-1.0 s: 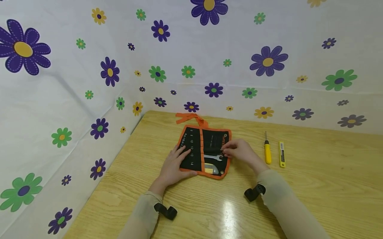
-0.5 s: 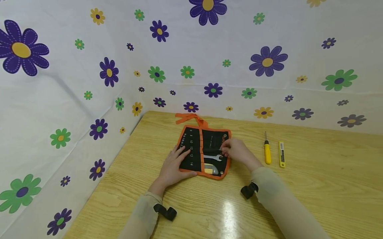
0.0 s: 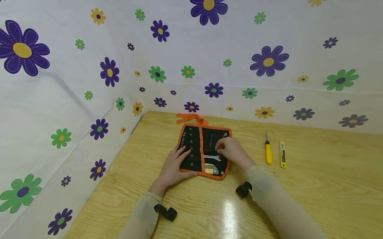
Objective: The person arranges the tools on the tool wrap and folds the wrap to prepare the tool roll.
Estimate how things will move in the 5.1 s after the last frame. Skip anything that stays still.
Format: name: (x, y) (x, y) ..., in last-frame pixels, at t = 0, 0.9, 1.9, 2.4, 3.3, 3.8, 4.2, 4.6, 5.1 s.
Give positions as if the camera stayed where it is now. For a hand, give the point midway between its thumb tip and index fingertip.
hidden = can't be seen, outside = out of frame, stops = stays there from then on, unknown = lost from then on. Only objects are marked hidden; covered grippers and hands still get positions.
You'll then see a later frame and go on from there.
yellow-handled screwdriver: (268, 150) (268, 150) (268, 150) (268, 150) (267, 151) (264, 152) (253, 143) (241, 140) (227, 141)
right hand: (218, 150) (207, 149) (212, 149) (231, 145) (264, 139) (259, 140) (251, 129) (242, 130) (231, 132)

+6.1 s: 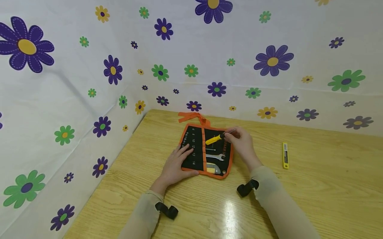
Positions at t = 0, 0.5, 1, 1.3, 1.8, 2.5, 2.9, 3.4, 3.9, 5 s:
yellow-handled screwdriver: (216, 139) (216, 141) (216, 142) (215, 143) (214, 143) (212, 143) (209, 142) stops
right hand: (225, 133) (227, 137) (227, 141) (227, 143) (226, 142) (223, 142) (218, 142) (212, 142) (210, 141) (226, 143)

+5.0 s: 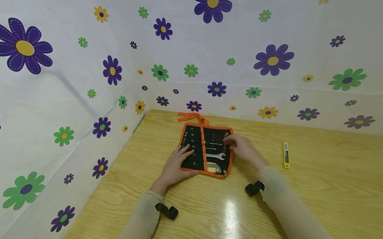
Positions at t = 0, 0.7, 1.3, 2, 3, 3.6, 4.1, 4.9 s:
slim yellow utility knife: (286, 155) (286, 155) (286, 155) (286, 156) (260, 147) (244, 142) (232, 138) (218, 137)
right hand: (227, 143) (259, 141) (282, 138) (278, 142) (263, 133) (255, 134) (245, 135) (230, 134)

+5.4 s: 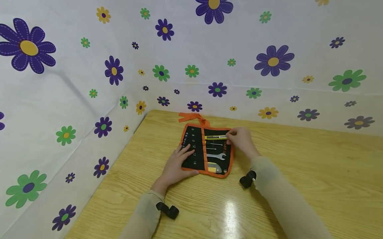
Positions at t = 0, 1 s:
right hand: (226, 135) (216, 136)

